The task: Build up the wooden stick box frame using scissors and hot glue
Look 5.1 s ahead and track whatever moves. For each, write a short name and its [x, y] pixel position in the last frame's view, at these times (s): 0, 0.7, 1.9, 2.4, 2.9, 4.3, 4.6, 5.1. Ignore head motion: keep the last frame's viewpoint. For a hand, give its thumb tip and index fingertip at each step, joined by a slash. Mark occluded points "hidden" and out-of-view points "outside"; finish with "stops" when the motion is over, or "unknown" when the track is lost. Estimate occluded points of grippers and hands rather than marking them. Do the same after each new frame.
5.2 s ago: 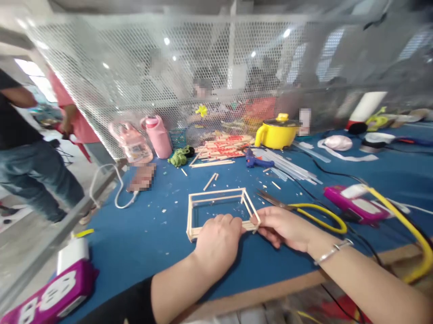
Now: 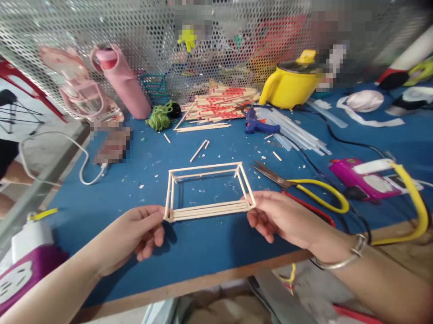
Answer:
wooden stick box frame: [209, 192] [213, 191] [214, 191] [221, 184] [219, 188] [220, 195] [223, 194] [223, 198]
left hand: [169, 209]/[168, 225] [178, 202]/[172, 214] [177, 208]/[169, 217] [174, 179]/[177, 186] [201, 184]/[196, 190] [202, 192]/[199, 184] [199, 187]/[199, 184] [202, 194]/[201, 184]
right hand: [246, 199]/[248, 208] [240, 199]/[245, 205] [237, 201]/[248, 209] [224, 226]/[224, 229] unknown

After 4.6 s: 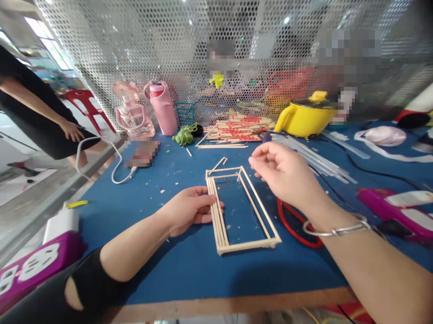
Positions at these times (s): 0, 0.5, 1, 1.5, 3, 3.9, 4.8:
wooden stick box frame: [240, 210] [240, 213] [243, 211] [242, 208] [223, 195] [225, 196] [242, 197]
left hand: [219, 197]/[218, 195] [221, 204]/[220, 195] [216, 195]/[219, 197] [214, 192]/[220, 188] [249, 220]/[250, 212] [169, 160]/[166, 155] [212, 194]/[205, 199]
right hand: [251, 160]/[253, 160] [248, 164]/[248, 165] [259, 157]/[258, 155] [260, 170]/[258, 167] [263, 219]/[257, 219] [291, 221]/[299, 237] [282, 201]/[277, 205]

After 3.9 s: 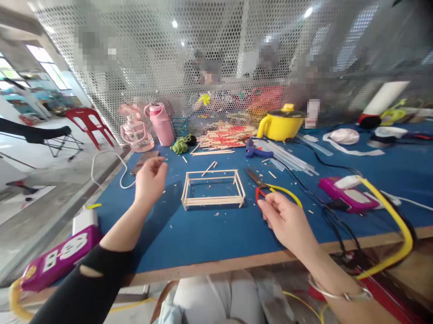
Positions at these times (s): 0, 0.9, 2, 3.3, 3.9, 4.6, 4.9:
wooden stick box frame: [213, 189] [227, 189] [222, 191] stops
left hand: [169, 164]/[166, 161] [203, 188]/[198, 194] [201, 209]/[197, 204] [202, 211]/[203, 207] [198, 198]/[196, 191] [204, 200]/[199, 194] [203, 201]/[199, 193]
right hand: [260, 202]/[267, 213] [257, 190]/[254, 194] [249, 204]/[248, 200] [248, 204]/[249, 203] [225, 205]/[219, 205] [217, 207]/[207, 200] [215, 210]/[208, 196]

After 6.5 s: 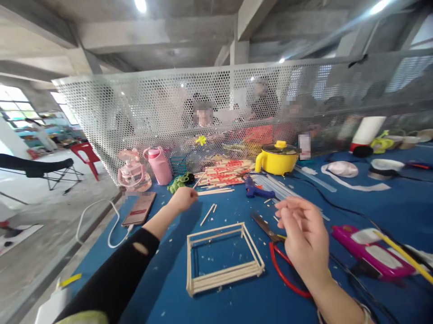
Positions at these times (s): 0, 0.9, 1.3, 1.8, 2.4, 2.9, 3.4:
long wooden stick: [210, 193] [196, 176] outside [241, 295] [230, 285] [229, 283] [234, 298]
left hand: [199, 198]/[197, 195] [200, 194]/[200, 200] outside [180, 305]/[178, 291] [189, 299]/[191, 290] [190, 297]/[187, 298] [195, 313]/[191, 311]
right hand: [284, 210]/[287, 202] [268, 218]/[269, 219] outside [283, 283]/[275, 281] [268, 277]/[263, 273] [269, 272]/[265, 270] [277, 281]/[268, 278]

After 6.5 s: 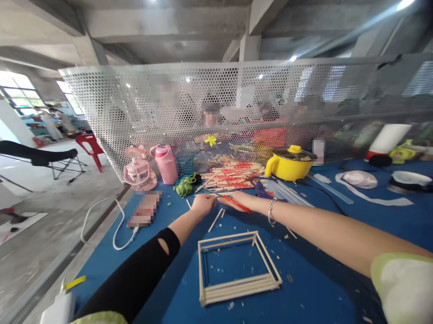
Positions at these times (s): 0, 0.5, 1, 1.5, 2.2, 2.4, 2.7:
red and yellow scissors: [229, 200] [346, 301] [292, 256] [294, 292] stops
long wooden stick: [209, 198] [243, 244] [247, 254] [235, 249] [234, 270] [234, 275] [235, 278]
left hand: [217, 197]/[214, 195] [252, 247]/[260, 232] [257, 255]/[257, 240] [221, 241]/[218, 219] [203, 273]/[207, 279] [204, 278]/[207, 275] [206, 280]/[206, 273]
right hand: [217, 199]/[217, 195] [330, 298]/[359, 321] [292, 272]/[316, 278] [251, 253]/[250, 256] [253, 260]/[261, 275] [258, 262]/[268, 278] [258, 263]/[267, 281]

